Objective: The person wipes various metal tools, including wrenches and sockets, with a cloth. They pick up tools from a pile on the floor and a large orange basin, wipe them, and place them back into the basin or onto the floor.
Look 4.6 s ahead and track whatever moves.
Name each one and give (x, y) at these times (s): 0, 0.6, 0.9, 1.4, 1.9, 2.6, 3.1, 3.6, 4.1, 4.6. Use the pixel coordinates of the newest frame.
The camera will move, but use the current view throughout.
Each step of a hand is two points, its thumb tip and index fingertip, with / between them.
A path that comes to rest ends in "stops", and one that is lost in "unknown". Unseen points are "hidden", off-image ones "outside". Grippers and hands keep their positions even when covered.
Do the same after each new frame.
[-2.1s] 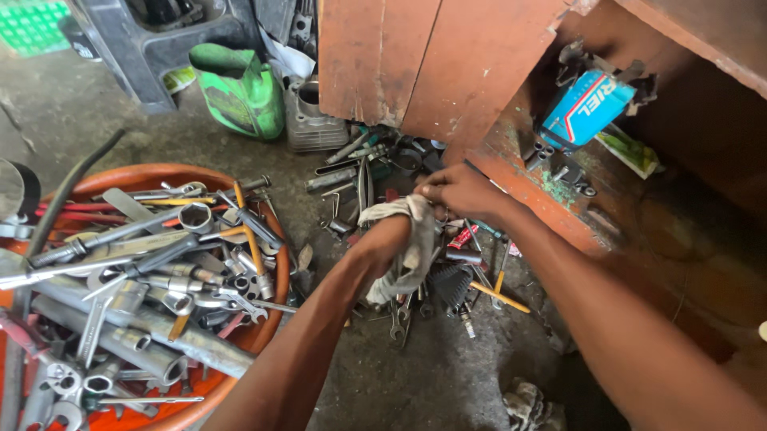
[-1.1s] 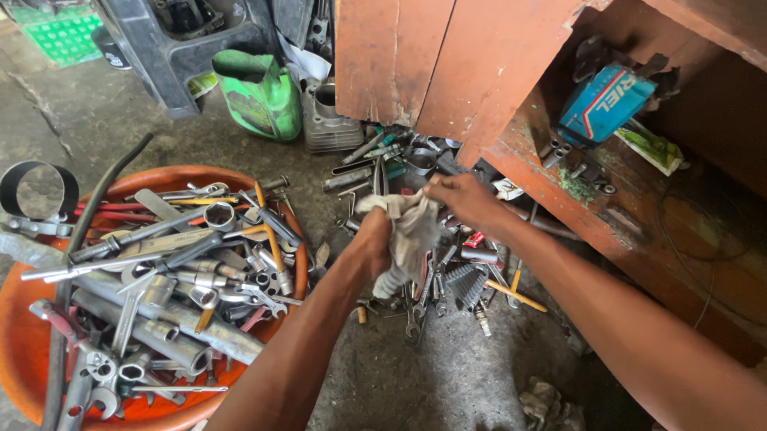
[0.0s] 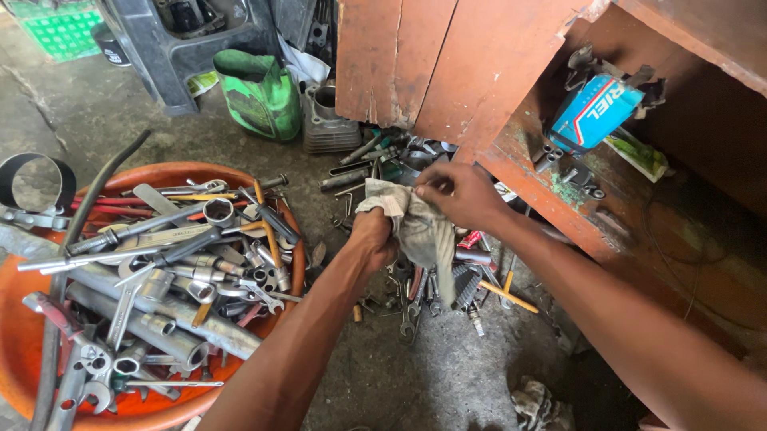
dirty grey-white cloth: (419, 227) (415, 237) (411, 242) (412, 263) (382, 244) (323, 212) (321, 217) (323, 215) (333, 215) (424, 261)
thin metal hex key: (426, 192) (425, 202) (438, 180) (365, 193) hidden hidden hidden hidden hidden hidden
long metal hex key: hidden hidden hidden hidden hidden (325, 315) (325, 315) (329, 309) (393, 232) (428, 206)
left hand: (402, 197)/(409, 194) (413, 207)/(422, 205) (413, 213)/(428, 221) (397, 211)/(422, 223) (357, 200)/(390, 209) (294, 181)/(321, 180) (299, 187)/(323, 188) (300, 189)/(325, 189) (317, 198)/(341, 200) (418, 210)/(428, 219)
right hand: (422, 193)/(422, 187) (425, 211)/(425, 203) (458, 173)/(465, 171) (365, 188)/(374, 183) (382, 188)/(392, 190) (372, 304)/(368, 291) (338, 326)/(346, 310) (347, 324)/(356, 317) (411, 232)/(420, 241) (436, 200)/(435, 210)

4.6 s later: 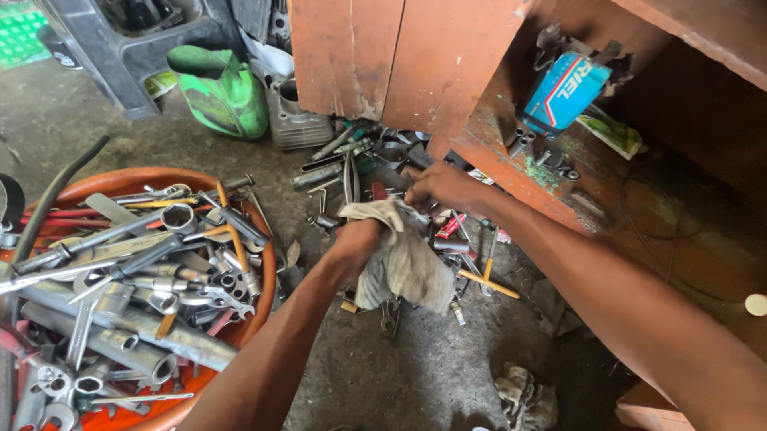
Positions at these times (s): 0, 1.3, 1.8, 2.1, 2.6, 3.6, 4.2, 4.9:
dirty grey-white cloth: (401, 257) (385, 244) (397, 233) (397, 244) (396, 212) (376, 167) (406, 205) (406, 218)
long metal hex key: (401, 201) (461, 163) (398, 181) (423, 194) (433, 147) (460, 174) (430, 177) (436, 175)
left hand: (392, 206)/(404, 214) (374, 201)/(394, 204) (378, 194)/(393, 203) (399, 194)/(410, 202) (393, 189)/(404, 182) (366, 115)/(384, 133) (416, 170)/(425, 180) (413, 189)/(405, 200)
right hand: (411, 194)/(411, 204) (477, 147)/(494, 149) (406, 197)/(414, 191) (419, 200)/(420, 189) (445, 159)/(455, 156) (450, 148)/(448, 173) (439, 171)/(432, 172) (449, 163)/(459, 169)

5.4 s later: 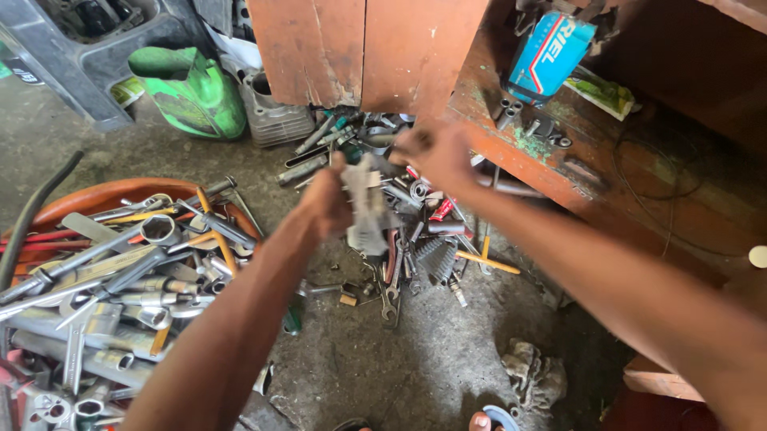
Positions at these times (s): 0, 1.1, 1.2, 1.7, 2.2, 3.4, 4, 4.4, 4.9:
dirty grey-white cloth: (366, 206) (377, 236) (378, 236) (367, 227) (354, 231) (369, 256) (351, 248) (354, 248) (294, 196)
long metal hex key: hidden (386, 201) (384, 203) hidden hidden (346, 200) (368, 202) hidden hidden
left hand: (341, 163)/(367, 170) (376, 207)/(380, 214) (377, 203)/(382, 214) (333, 198)/(353, 200) (333, 189)/(353, 192) (341, 208)/(370, 198) (328, 215)/(365, 222) (341, 216)/(370, 220) (253, 169)/(293, 169)
right hand: (398, 146)/(408, 143) (381, 201)/(394, 205) (380, 203)/(390, 206) (381, 164)/(395, 175) (311, 181)/(321, 174) (349, 225)/(336, 185) (354, 176)/(351, 190) (226, 180)/(228, 191) (366, 200)/(364, 191)

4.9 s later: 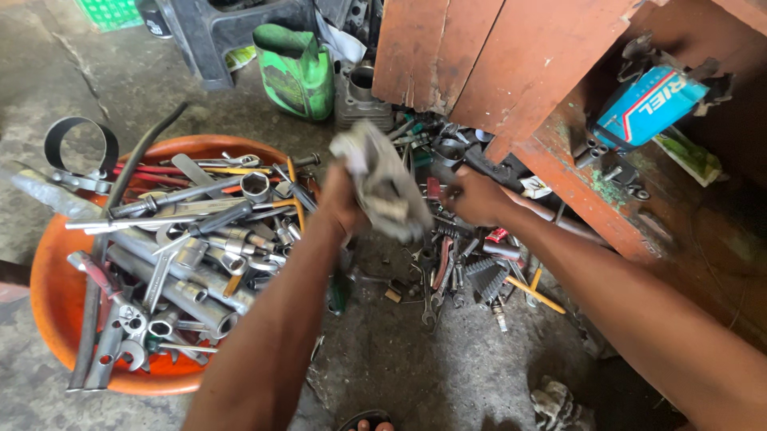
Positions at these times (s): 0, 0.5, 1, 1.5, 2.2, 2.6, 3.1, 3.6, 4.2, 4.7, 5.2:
dirty grey-white cloth: (383, 182) (353, 164) (338, 153) (347, 152) (347, 155) (395, 188) (450, 229) (458, 233) (455, 215) (453, 218) (446, 210)
small L-shaped hex key: hidden hidden hidden hidden hidden hidden (509, 162) (553, 182) hidden hidden (497, 203)
left hand: (355, 150)/(389, 158) (329, 143)/(352, 139) (304, 117)/(340, 120) (317, 117)/(346, 125) (322, 121)/(348, 129) (387, 154)/(411, 163) (455, 189)/(472, 204) (460, 188)/(474, 203) (452, 188)/(466, 195) (443, 194)/(456, 188) (435, 190)/(445, 182)
right hand: (443, 202)/(441, 194) (414, 203)/(414, 198) (389, 187)/(390, 180) (373, 181)/(388, 178) (388, 170)/(401, 171) (435, 172)/(436, 179) (509, 186)/(500, 186) (533, 200)/(524, 187) (525, 224)/(516, 215) (525, 235)/(517, 222) (516, 219)/(504, 216)

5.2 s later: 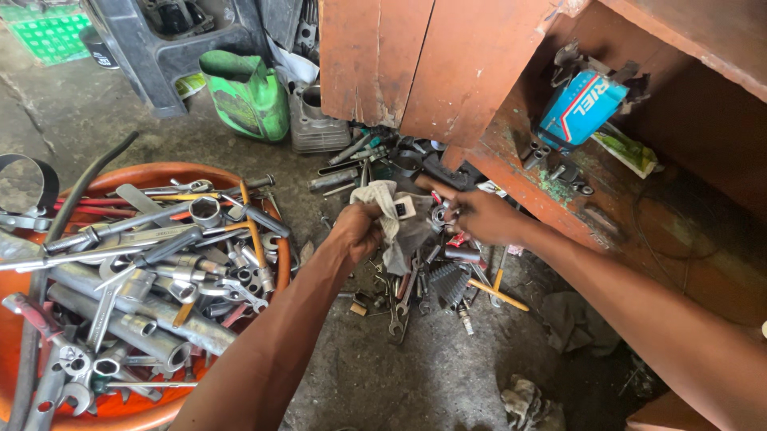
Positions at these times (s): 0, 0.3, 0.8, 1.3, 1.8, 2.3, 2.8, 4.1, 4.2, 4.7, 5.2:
dirty grey-white cloth: (395, 219) (401, 215) (399, 207) (397, 215) (404, 234) (406, 220) (380, 212) (353, 224) (359, 222) (398, 230) (389, 219)
small L-shaped hex key: (441, 208) (440, 209) (428, 206) (416, 202) (412, 200) (409, 198) (406, 196) (392, 156) (399, 156) hidden hidden
left hand: (383, 201)/(392, 192) (386, 198)/(396, 191) (386, 207)/(389, 199) (395, 204)/(398, 196) (390, 207)/(393, 197) (391, 201)/(399, 198) (366, 187)/(385, 190) (334, 214)/(358, 200) (339, 217)/(359, 197) (398, 187)/(406, 185) (395, 194)/(401, 196)
right hand: (461, 223)/(450, 220) (438, 222)/(431, 206) (433, 199)/(431, 201) (421, 210)/(418, 208) (416, 212)/(418, 227) (428, 208)/(422, 189) (403, 208)/(404, 195) (399, 180)/(378, 158) (406, 181)/(387, 153) (398, 192)/(392, 163) (405, 198)/(400, 180)

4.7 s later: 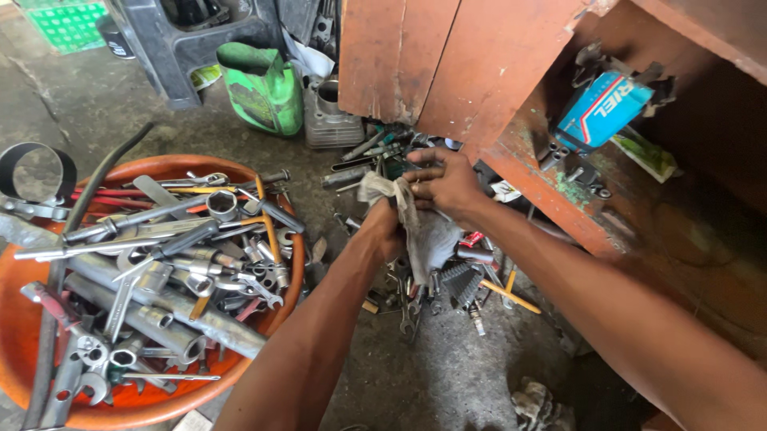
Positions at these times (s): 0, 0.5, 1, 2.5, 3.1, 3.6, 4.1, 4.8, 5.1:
dirty grey-white cloth: (413, 227) (403, 216) (398, 210) (395, 232) (381, 254) (336, 192) (331, 201) (431, 217) (422, 202)
short steel socket tool: (350, 291) (350, 291) (350, 291) (350, 291) (350, 291) (350, 291) (338, 289) (463, 190) hidden
left hand: (414, 184)/(422, 183) (410, 191)/(415, 193) (384, 193)/(393, 188) (394, 199)/(406, 207) (365, 205)/(385, 217) (322, 159)/(341, 169) (322, 167)/(329, 178) (431, 188)/(446, 195) (433, 176)/(454, 186)
right hand: (415, 190)/(409, 159) (421, 195)/(417, 177) (432, 214)/(428, 199) (415, 175)/(414, 175) (324, 218)/(320, 210) (407, 265)/(404, 256) (357, 295)/(359, 286) (453, 194)/(459, 189) (442, 207)/(445, 202)

